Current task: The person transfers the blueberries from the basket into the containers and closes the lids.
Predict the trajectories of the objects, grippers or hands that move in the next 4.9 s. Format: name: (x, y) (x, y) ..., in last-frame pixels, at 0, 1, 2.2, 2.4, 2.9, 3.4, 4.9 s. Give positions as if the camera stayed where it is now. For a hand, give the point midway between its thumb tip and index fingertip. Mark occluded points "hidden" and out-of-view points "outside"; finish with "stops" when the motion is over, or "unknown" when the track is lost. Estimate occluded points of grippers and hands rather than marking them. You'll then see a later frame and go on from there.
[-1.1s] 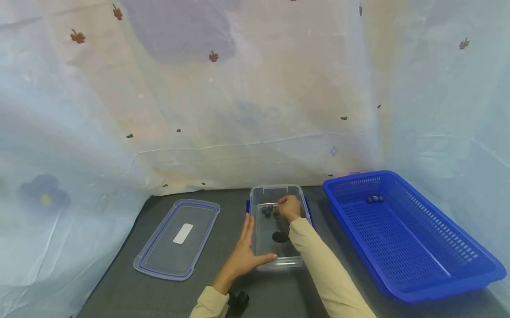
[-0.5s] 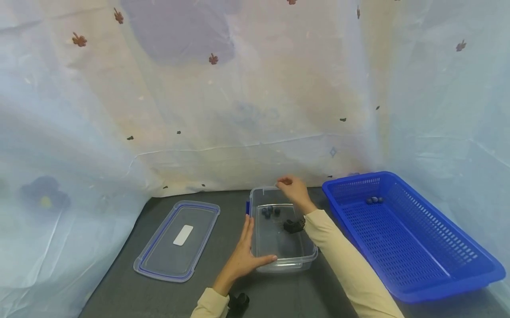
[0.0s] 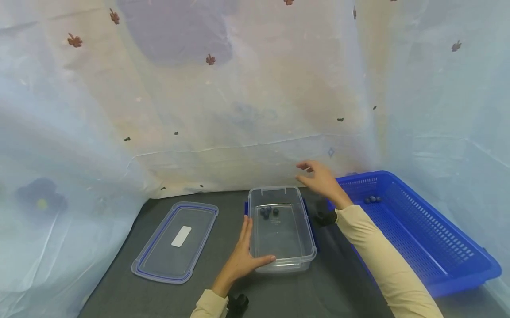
blueberry: (367, 201) (367, 201) (367, 201) (367, 201) (372, 202) (372, 198) (337, 177)
right hand: (294, 172) (363, 171) (365, 201) (364, 202) (371, 205) (373, 204) (333, 178)

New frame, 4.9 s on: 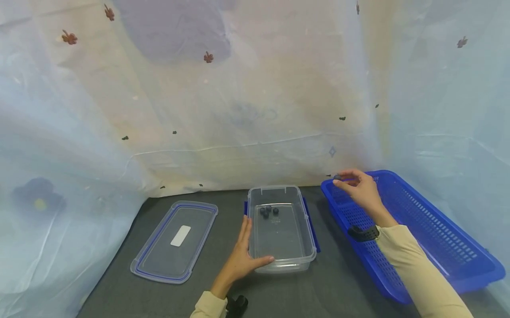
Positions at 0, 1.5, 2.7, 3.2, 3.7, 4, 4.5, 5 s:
blueberry: (337, 178) (270, 199) (263, 211) stops
right hand: (334, 178) (268, 201) (265, 209) (263, 197) (285, 177) (308, 168) (345, 163) (370, 176)

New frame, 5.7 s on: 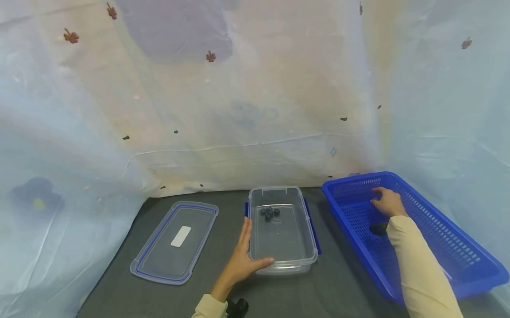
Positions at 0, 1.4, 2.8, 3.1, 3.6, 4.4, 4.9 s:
blueberry: (375, 201) (378, 204) (376, 196) (372, 186) (368, 176) (330, 175) (293, 181)
right hand: (372, 196) (377, 205) (375, 197) (371, 188) (367, 177) (328, 176) (291, 181)

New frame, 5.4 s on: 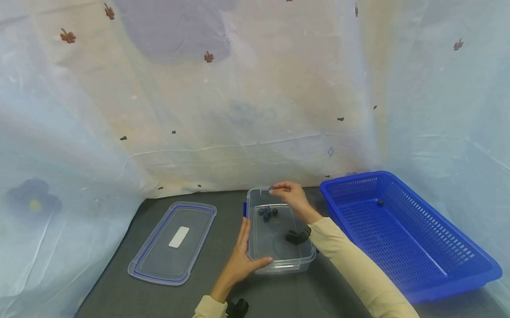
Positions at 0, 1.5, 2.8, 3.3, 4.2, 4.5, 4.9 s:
blueberry: (271, 188) (266, 210) (267, 210) hidden hidden hidden hidden
right hand: (268, 190) (263, 211) (276, 181) (312, 166) (375, 183) (379, 194) (377, 200)

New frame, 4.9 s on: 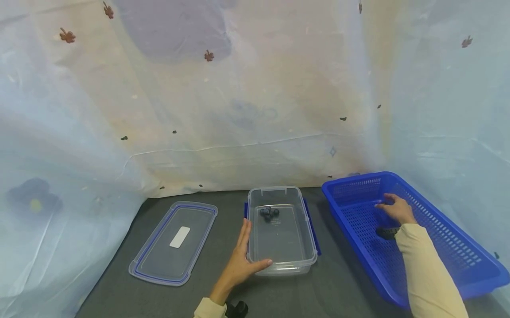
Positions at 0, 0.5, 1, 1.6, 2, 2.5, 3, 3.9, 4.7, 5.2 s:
blueberry: (383, 204) (383, 204) (381, 206) (380, 207) (376, 198) (374, 185) (368, 179) (314, 179) (264, 199) (258, 209)
right hand: (380, 202) (378, 204) (377, 208) (378, 208) (375, 199) (371, 185) (364, 180) (308, 180) (259, 201) (255, 212)

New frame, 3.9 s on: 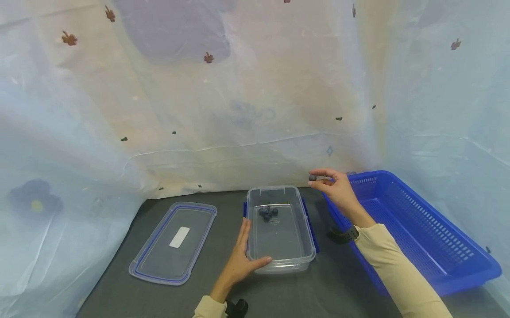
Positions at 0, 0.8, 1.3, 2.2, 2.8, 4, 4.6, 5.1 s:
blueberry: (312, 178) (263, 198) (257, 209) (257, 219) stops
right hand: (306, 179) (258, 200) (254, 212) (255, 219) (255, 210) (198, 232) (198, 240) (201, 240)

